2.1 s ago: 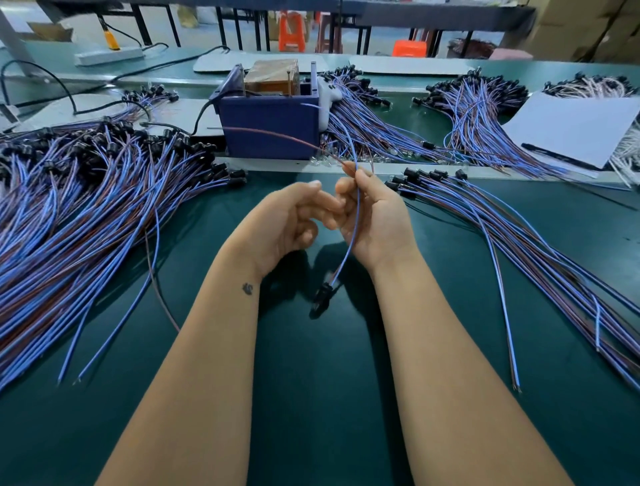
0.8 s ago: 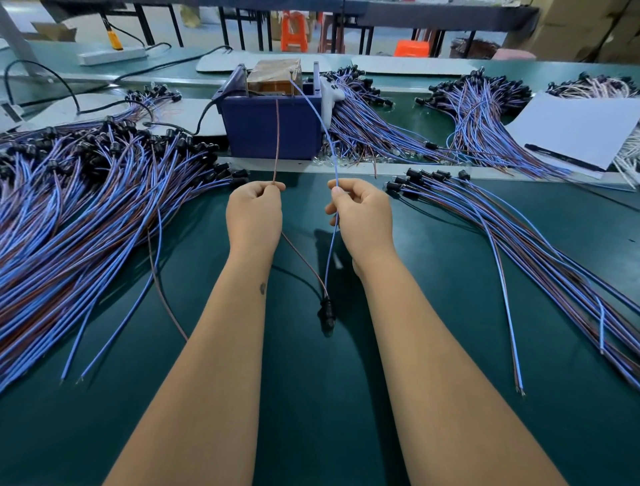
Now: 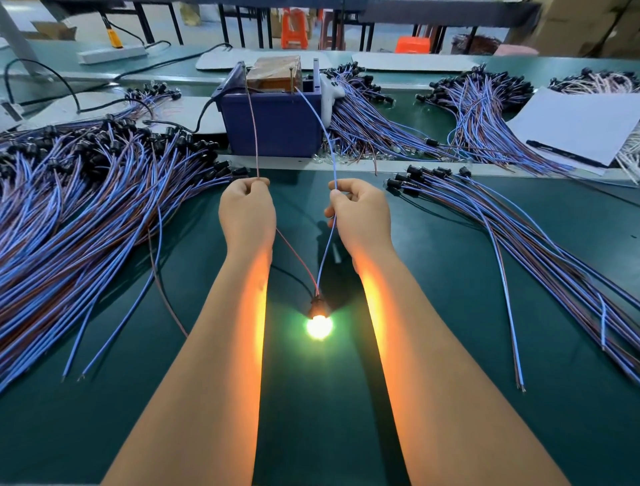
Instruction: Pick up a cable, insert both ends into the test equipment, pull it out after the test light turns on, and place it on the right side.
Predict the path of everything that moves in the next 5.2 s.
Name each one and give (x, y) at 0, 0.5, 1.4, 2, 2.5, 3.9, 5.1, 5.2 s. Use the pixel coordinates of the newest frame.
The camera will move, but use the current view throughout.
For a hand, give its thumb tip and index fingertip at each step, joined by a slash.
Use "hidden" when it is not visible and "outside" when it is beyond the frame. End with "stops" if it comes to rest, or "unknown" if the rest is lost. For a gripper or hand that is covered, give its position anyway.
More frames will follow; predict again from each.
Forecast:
blue and brown cable with bulb socket: (335, 192) (333, 194) (300, 196) (331, 204) (378, 242) (500, 259) stops
blue and brown cable with bulb socket: hidden hidden hidden hidden hidden hidden (171, 211) (189, 205)
left hand: (254, 191)/(269, 181) (252, 190)/(264, 180) (291, 177)/(296, 180) (311, 186)/(320, 208) (355, 249)/(386, 230) (228, 206)/(211, 193) (234, 170)/(238, 163) (258, 162)/(260, 154)
right hand: (338, 194)/(327, 186) (337, 194)/(325, 187) (301, 200)/(298, 201) (358, 163)/(353, 159) (385, 196)/(392, 179) (320, 205)/(306, 208) (324, 200)/(307, 200) (325, 191)/(309, 192)

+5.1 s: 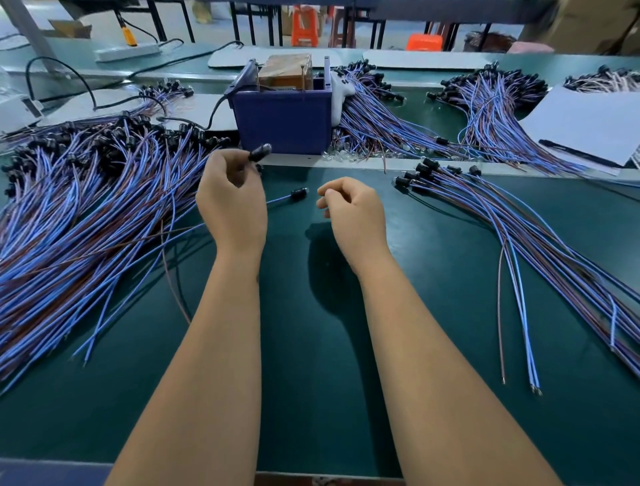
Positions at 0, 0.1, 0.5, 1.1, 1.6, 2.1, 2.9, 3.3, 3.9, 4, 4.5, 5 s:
blue and brown cable with bulb socket: (185, 205) (202, 200) (276, 182) (350, 178) (312, 197) (291, 187) (270, 188) (265, 188) (255, 186) stops
left hand: (246, 166)/(250, 159) (269, 158)/(272, 150) (338, 169)/(331, 207) (323, 195)/(328, 213) (309, 174)/(323, 170) (290, 178)/(309, 173) (266, 186)/(280, 174) (259, 184)/(270, 170) (251, 184)/(258, 167) stops
right hand: (333, 196)/(317, 196) (334, 187)/(318, 189) (336, 176)/(319, 186) (349, 175)/(340, 174) (315, 198)/(308, 201) (325, 193)/(318, 193) (331, 186)/(322, 182) stops

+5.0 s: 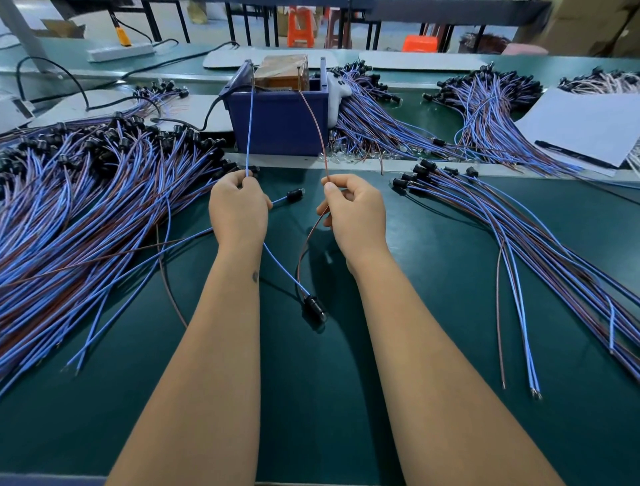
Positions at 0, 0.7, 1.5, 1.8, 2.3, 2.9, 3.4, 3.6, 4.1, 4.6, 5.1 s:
blue and brown cable with bulb socket: (248, 187) (246, 185) (252, 186) (252, 185) (252, 185) (300, 194) (324, 158) (392, 210) (522, 232) hidden hidden
blue and brown cable with bulb socket: (191, 236) (191, 236) (191, 236) (191, 236) (191, 236) (191, 236) (191, 236) (191, 236) (192, 236) (190, 238) (251, 195)
left hand: (244, 183)/(254, 169) (242, 184)/(261, 177) (248, 181)/(267, 174) (248, 180)/(269, 180) (247, 181)/(267, 179) (307, 177)/(315, 183) (311, 159)/(325, 164) (366, 223)/(374, 219) (294, 204)/(306, 187) (272, 203)/(277, 195) (314, 164)/(324, 155)
right hand: (330, 185)/(319, 184) (336, 179)/(325, 176) (331, 183)/(320, 178) (328, 183)/(318, 178) (335, 181)/(324, 178) (303, 196)/(298, 201) (370, 159)/(359, 156) (412, 168)/(400, 154) (475, 217)/(446, 214) (474, 215)/(482, 206) (353, 156)/(319, 172)

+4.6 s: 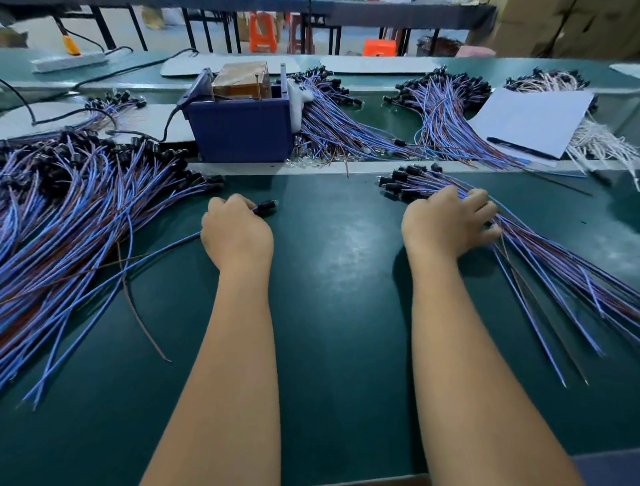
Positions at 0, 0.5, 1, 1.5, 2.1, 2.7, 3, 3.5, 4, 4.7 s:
blue and brown cable with bulb socket: (155, 253) (215, 206) (320, 179) (285, 199) (236, 192) (218, 195) (209, 195) (205, 195) (205, 194) (200, 194)
left hand: (240, 211)/(244, 204) (277, 171)/(285, 162) (296, 206)/(307, 211) (281, 191)/(300, 198) (232, 181)/(253, 183) (215, 192)/(234, 183) (211, 195)/(229, 193) (206, 195)/(225, 185) (205, 195)/(223, 182) (199, 197)/(215, 182)
right hand: (434, 211)/(441, 202) (316, 161)/(284, 178) (320, 177)/(298, 182) (287, 197)/(265, 198) (308, 192)/(294, 188) (309, 191)/(297, 185) (309, 191)/(297, 185) (313, 192)/(302, 185) stops

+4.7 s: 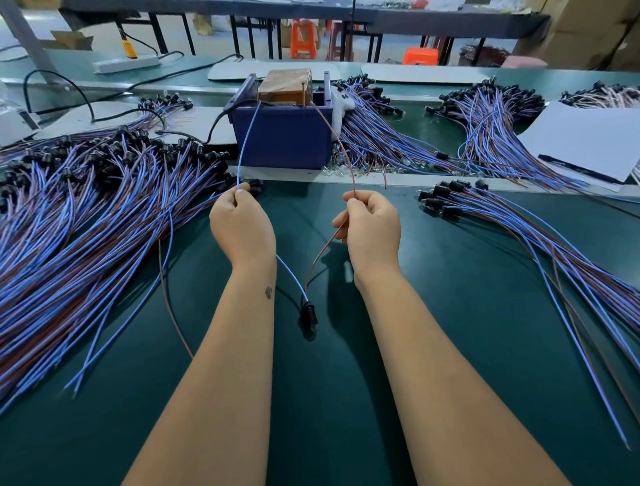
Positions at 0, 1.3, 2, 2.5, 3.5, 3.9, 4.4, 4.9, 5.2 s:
blue and brown cable with bulb socket: (240, 197) (236, 198) (239, 199) (238, 199) (254, 199) (308, 207) (324, 181) (409, 256) (435, 264)
left hand: (238, 200)/(255, 186) (237, 206)/(248, 185) (238, 204)/(251, 185) (237, 203)/(250, 185) (253, 198)/(270, 188) (311, 194)/(322, 197) (315, 191)/(311, 189) (370, 268)/(406, 250) (370, 259)/(401, 257)
right hand: (355, 206)/(343, 198) (344, 206)/(329, 197) (341, 204)/(326, 196) (331, 204)/(319, 197) (332, 206)/(318, 200) (313, 208)/(304, 212) (350, 187)/(345, 195) (411, 192)/(400, 179) (415, 201)/(401, 196)

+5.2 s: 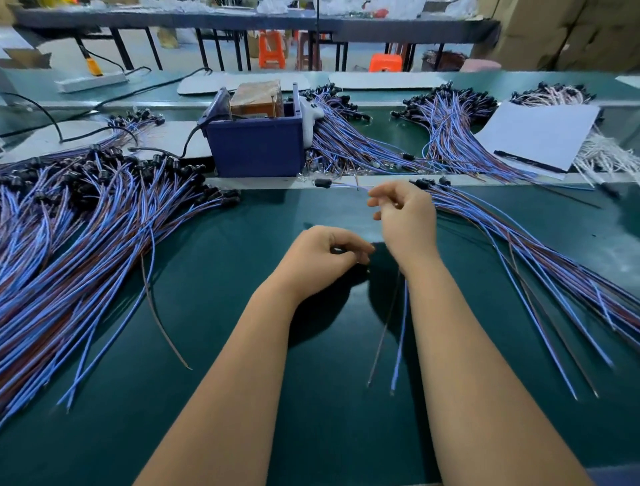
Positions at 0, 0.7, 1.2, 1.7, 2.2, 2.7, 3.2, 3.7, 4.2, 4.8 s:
blue and brown cable with bulb socket: (405, 256) (494, 262) stops
blue and brown cable with bulb socket: hidden hidden hidden (150, 259) (172, 237) (283, 203) (337, 203) (303, 211) (291, 213) (260, 211)
left hand: (347, 256)/(375, 252) (263, 210)/(264, 195) (232, 226)/(206, 212) (225, 229)/(216, 218) (233, 198)/(244, 194) (326, 205)/(316, 249) (287, 200)/(307, 204) (287, 194)/(305, 203) (285, 203)/(304, 210) (257, 202)/(278, 202)
right hand: (384, 199)/(370, 195) (306, 212)/(304, 205) (290, 228)/(287, 222) (287, 227)/(284, 225) (301, 217)/(285, 218) (321, 190)/(301, 195) (336, 183)/(325, 184) (306, 202)/(303, 218) (296, 215)/(289, 218) (328, 199)/(322, 201)

